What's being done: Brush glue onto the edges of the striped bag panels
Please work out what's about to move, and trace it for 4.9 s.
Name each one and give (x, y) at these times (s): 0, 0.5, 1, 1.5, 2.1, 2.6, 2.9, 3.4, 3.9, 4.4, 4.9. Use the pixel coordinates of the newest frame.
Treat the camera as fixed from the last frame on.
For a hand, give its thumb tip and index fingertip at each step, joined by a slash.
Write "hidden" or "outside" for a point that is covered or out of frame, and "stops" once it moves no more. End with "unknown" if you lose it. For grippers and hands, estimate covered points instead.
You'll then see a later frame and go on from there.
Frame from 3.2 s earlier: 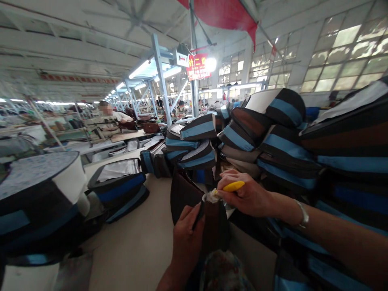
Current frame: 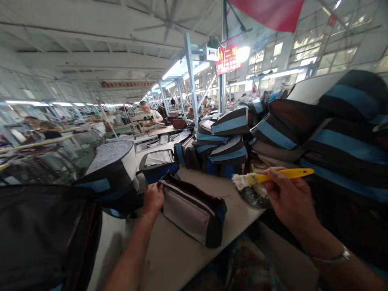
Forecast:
yellow-handled glue brush: hidden (247, 190) (225, 193) (238, 192) (227, 196) (218, 198) (222, 199) (233, 177) (210, 236) (194, 198) (202, 213)
black bag with blue band and grey side: (192, 209) (189, 210) (198, 215) (201, 216) (200, 216) (198, 216) (198, 216) (200, 218) (190, 225) (191, 241) (189, 240)
left hand: (163, 184)/(163, 182) (223, 222)/(209, 210) (210, 220)/(211, 220) (209, 222)/(212, 218) (209, 219)/(212, 211) (212, 227)/(216, 222) (217, 229)/(220, 225) (205, 227)/(208, 221) (183, 231)/(178, 214) (182, 225)/(188, 217) (180, 220)/(186, 212)

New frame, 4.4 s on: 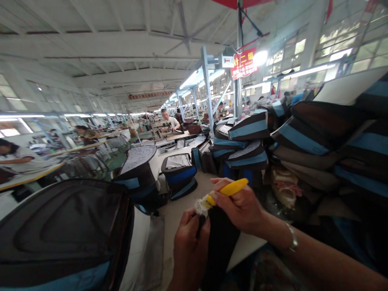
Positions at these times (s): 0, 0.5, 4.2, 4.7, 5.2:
yellow-handled glue brush: (219, 195) (227, 209) hidden (273, 182) (283, 183)
black bag with blue band and grey side: (217, 234) (216, 233) (231, 119) stops
black bag with blue band and pinstriped side: (179, 170) (179, 170) (236, 202) (240, 204) (240, 205)
left hand: (207, 220)/(212, 214) (205, 215)/(209, 209) (241, 203)/(241, 199) (251, 204)/(253, 199) (249, 207)/(250, 201)
right hand: (218, 189)/(218, 197) (221, 219)/(219, 217) unknown

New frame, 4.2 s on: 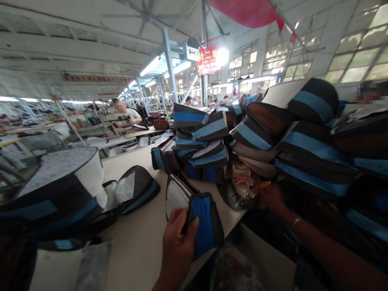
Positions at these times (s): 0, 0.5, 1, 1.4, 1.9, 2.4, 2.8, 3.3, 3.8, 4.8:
yellow-handled glue brush: hidden (225, 197) (235, 196) (245, 189) (226, 203) (243, 176) (210, 260) (206, 199) (172, 211) (254, 200)
black bag with blue band and pinstriped side: (194, 214) (199, 218) (199, 219) (196, 218) (196, 220) (199, 228) (187, 240) (180, 246) (179, 250) (177, 226)
left hand: (197, 220)/(198, 213) (207, 220)/(210, 211) (205, 223)/(207, 214) (202, 226)/(204, 211) (215, 230)/(219, 221) (194, 231)/(196, 220) (162, 239)/(164, 225) (158, 229)/(164, 226) (158, 230)/(164, 227) (195, 247)/(177, 227)

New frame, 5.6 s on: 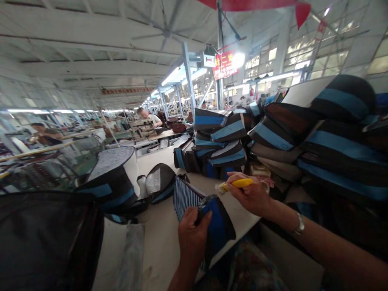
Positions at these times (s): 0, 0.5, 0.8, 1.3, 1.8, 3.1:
yellow-handled glue brush: (234, 185) (230, 188) (225, 185) (227, 179) (207, 193) (193, 225)
black bag with blue band and pinstriped side: (202, 217) (202, 216) (203, 215) (200, 214) (198, 213) (180, 216)
left hand: (209, 214)/(205, 226) (210, 215)/(211, 220) (213, 218)/(217, 218) (207, 225)/(209, 223) (211, 225)/(214, 232) (169, 231)/(166, 222)
right hand: (228, 188)/(226, 191) (223, 188)/(224, 194) (217, 183)/(220, 189) (220, 177)/(224, 185) (203, 197)/(211, 202) (196, 205)/(196, 215)

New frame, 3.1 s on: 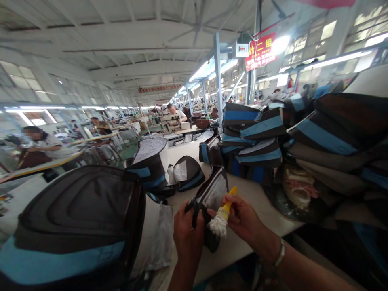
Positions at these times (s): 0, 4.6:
yellow-handled glue brush: (224, 213) (304, 183)
black bag with blue band and pinstriped side: (209, 202) (257, 95)
right hand: (227, 195)/(227, 204) (299, 182)/(301, 185)

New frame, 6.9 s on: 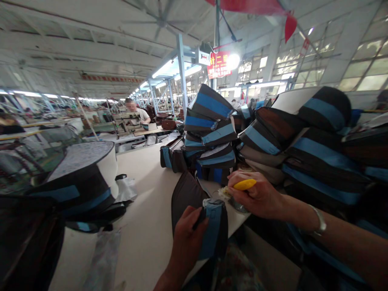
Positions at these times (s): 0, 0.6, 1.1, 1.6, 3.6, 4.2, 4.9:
yellow-handled glue brush: (236, 188) (225, 195) (219, 191) (219, 224) (243, 206) (218, 213) (225, 205)
black bag with light blue band and white lining: (199, 214) (197, 215) (198, 215) (190, 228) (178, 234) (182, 228) (186, 229)
left hand: (207, 218)/(209, 225) (207, 224)/(212, 218) (215, 228)/(219, 223) (168, 217)/(163, 213) (136, 232)/(135, 221) (193, 244)/(196, 241) (190, 241)/(192, 243)
right hand: (228, 191)/(230, 196) (220, 195)/(226, 202) (211, 195)/(217, 199) (222, 202)/(221, 209) (244, 195)/(245, 200) (213, 208)/(213, 215) (214, 208)/(213, 211)

